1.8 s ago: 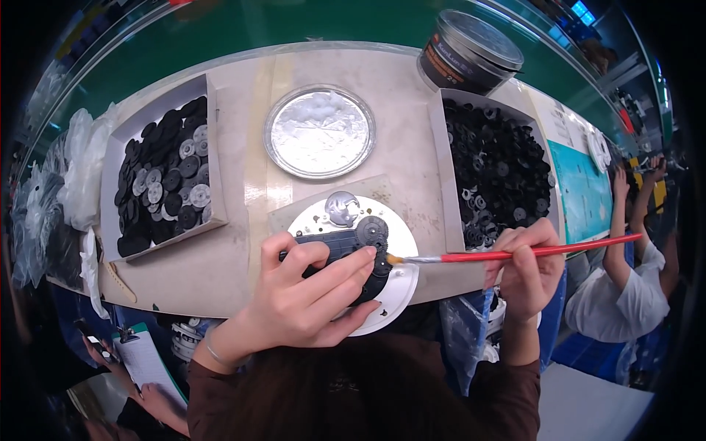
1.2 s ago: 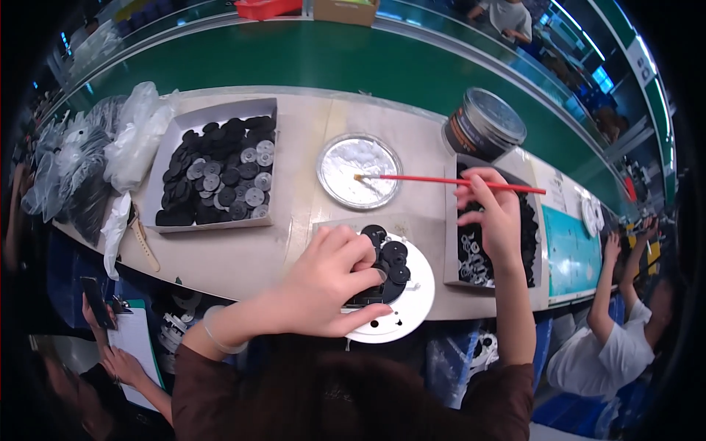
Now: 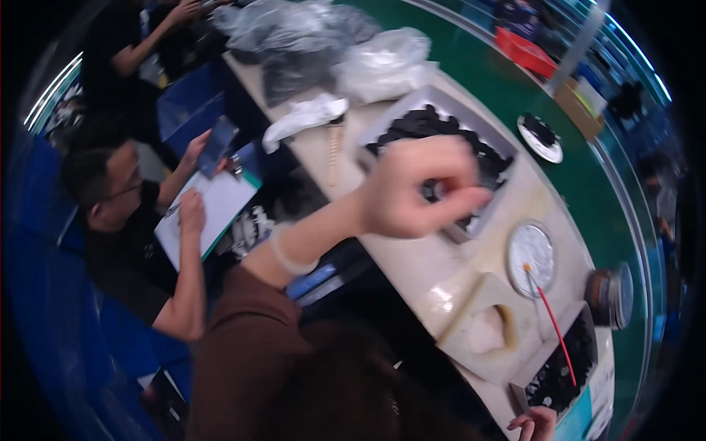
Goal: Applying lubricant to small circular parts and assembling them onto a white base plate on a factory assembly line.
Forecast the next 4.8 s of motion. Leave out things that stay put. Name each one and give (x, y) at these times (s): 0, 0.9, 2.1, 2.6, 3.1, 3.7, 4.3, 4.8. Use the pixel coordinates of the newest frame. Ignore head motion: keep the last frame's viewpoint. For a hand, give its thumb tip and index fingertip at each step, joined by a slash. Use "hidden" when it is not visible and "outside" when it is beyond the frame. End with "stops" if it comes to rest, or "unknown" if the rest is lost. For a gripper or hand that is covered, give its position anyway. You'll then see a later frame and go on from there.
white round base plate with black housing: hidden hidden (274, 180) (469, 326) (522, 321) (491, 333) (490, 334) (485, 340)
left hand: (472, 196)/(458, 196) (267, 274)/(262, 271) (234, 184)/(231, 168) (444, 296)/(470, 286) (489, 294)/(504, 270) (479, 345)/(504, 324) (481, 367)/(490, 348) (480, 372)/(488, 352)
right hand: (531, 418)/(535, 407) (513, 402)/(511, 392) (481, 416)/(486, 402) (519, 357)/(496, 333) (513, 368)/(516, 342) (515, 350)/(529, 335) (515, 354)/(533, 334) (518, 360)/(528, 341)

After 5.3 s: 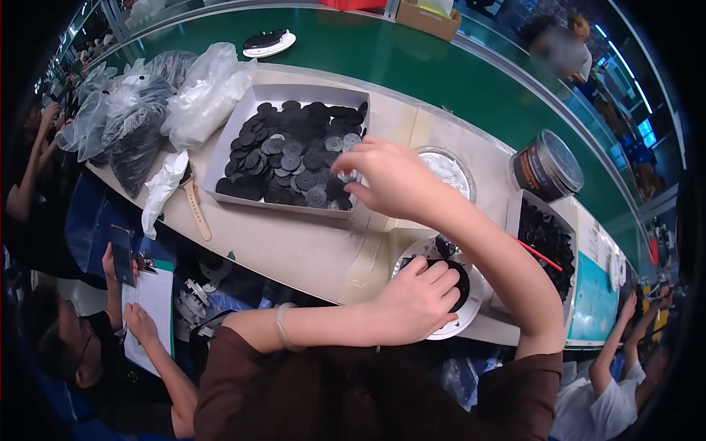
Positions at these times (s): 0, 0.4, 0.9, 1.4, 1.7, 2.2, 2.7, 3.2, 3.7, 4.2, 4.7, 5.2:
large black gear disc: hidden (338, 185) (494, 234) (465, 262) stops
small black gear: hidden hidden hidden hidden hidden hidden hidden (552, 281) (504, 287) (470, 280) (467, 283) (465, 285)
left hand: (452, 317)/(444, 298) (451, 318)/(444, 298) (442, 318)/(441, 296) (442, 315)/(453, 272) (441, 313)/(460, 271) (432, 311)/(453, 274) (429, 308)/(450, 272) (433, 307)/(452, 270) (435, 307)/(452, 270) (436, 307)/(455, 272) (438, 309)/(453, 271) (435, 308)/(455, 284)
right hand: (355, 187)/(344, 172) (344, 186)/(339, 175) (495, 238)/(492, 225) (468, 260)/(466, 276) (466, 261)/(466, 274) (473, 263)/(477, 274) (565, 287)/(565, 281) (547, 283)/(553, 276) (506, 281)/(501, 270) (468, 272)/(460, 274) (464, 275)/(460, 276) (528, 276)/(524, 282)

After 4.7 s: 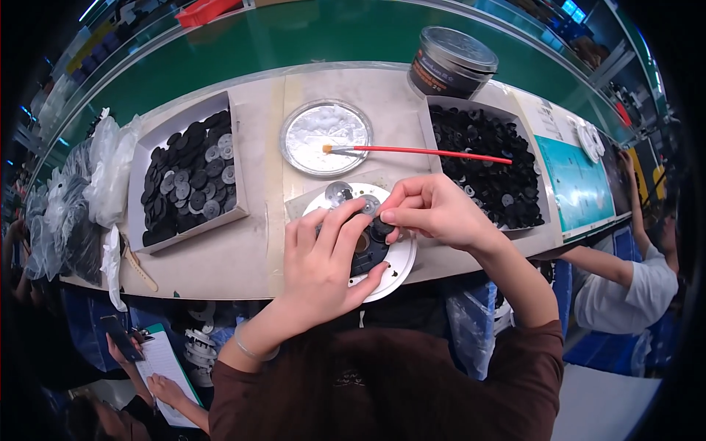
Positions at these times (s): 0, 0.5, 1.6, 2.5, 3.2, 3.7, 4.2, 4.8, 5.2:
red-handled brush: (419, 151) (419, 151) (419, 151) (419, 151) (421, 108) (367, 69) (433, 82) (488, 264) (504, 247)
left hand: (375, 264)/(365, 219) (372, 264)/(375, 231) (374, 264)/(376, 233) (375, 266)/(377, 239) (379, 266)/(377, 239) (377, 269)/(379, 238) (379, 267)/(377, 238) stops
right hand: (383, 217)/(382, 219) (473, 185)/(473, 194) (472, 195)/(473, 191) (396, 214)/(421, 205) (478, 85)/(478, 74) (324, 106)/(329, 108) (428, 68)/(421, 75) (459, 263)/(469, 247) (492, 247)/(493, 233)

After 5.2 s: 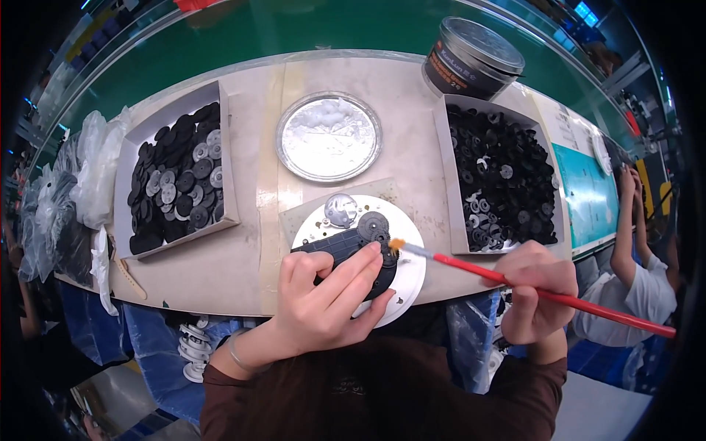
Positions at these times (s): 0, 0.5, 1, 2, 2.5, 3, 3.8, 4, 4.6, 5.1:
red-handled brush: (524, 287) (514, 254) (513, 228) (456, 129) (458, 167) (435, 166) stops
white round base plate with black housing: (359, 260) (358, 260) (359, 261) (361, 262) (349, 192) (281, 40) (131, 91) stops
large black gear disc: (373, 226) (373, 226) (373, 226) (373, 226) (347, 148) hidden hidden hidden hidden hidden
small black gear: (388, 255) (388, 255) (388, 255) (388, 255) (357, 168) hidden hidden hidden hidden hidden
right hand: (514, 291)/(515, 272) (501, 248)/(501, 250) (521, 213)/(515, 222) (449, 123)/(444, 118) (516, 159)/(498, 159) (556, 198)/(553, 176) (545, 271)/(514, 293) (492, 276)/(479, 283) (431, 298)/(427, 294) (416, 314)/(413, 305)

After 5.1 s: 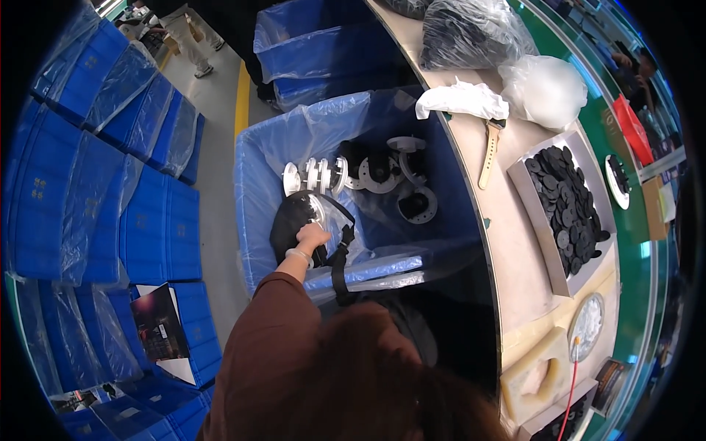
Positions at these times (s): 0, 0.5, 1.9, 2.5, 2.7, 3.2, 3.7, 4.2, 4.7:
left hand: (326, 235)/(316, 232) (323, 240)/(326, 231) (583, 355)/(574, 351) (511, 402)/(537, 395) (511, 404)/(532, 397) (512, 400)/(536, 393) (511, 403)/(530, 393) stops
right hand: (489, 422)/(486, 416) (474, 408)/(475, 401) (563, 403)/(561, 384) (536, 412)/(537, 403) (535, 412)/(539, 402) (536, 409)/(548, 395) (532, 409)/(552, 396) (543, 413)/(556, 398) (579, 266)/(584, 256)

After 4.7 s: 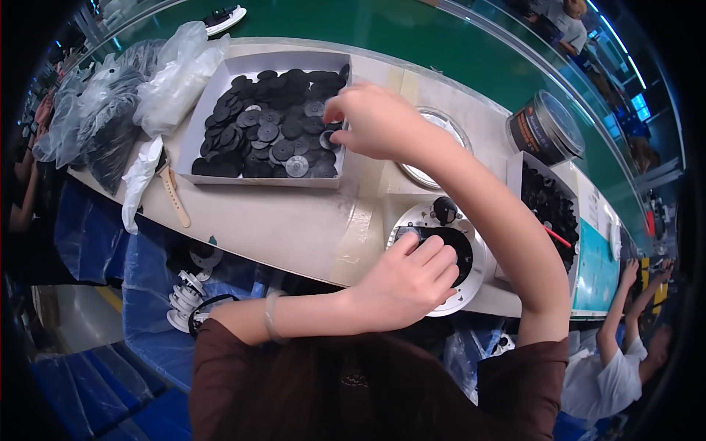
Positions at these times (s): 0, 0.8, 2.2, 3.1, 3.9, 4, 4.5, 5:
large black gear disc: (332, 137) (483, 226) (463, 229) stops
small black gear: hidden hidden hidden (545, 263) (463, 250) (467, 248) (459, 253) (456, 252)
left hand: (443, 292)/(441, 273) (440, 291)/(452, 260) (440, 282)/(454, 245) (435, 279)/(452, 237) (436, 282)/(444, 251) (436, 282)/(443, 251) (435, 283)/(445, 251) (432, 284)/(458, 257)
right hand: (339, 131)/(335, 118) (485, 224)/(485, 240) (585, 227)/(580, 224) (543, 266)/(552, 266) (471, 244)/(467, 264) (472, 243)/(468, 263) (466, 250)/(467, 267) (527, 261)/(527, 259)

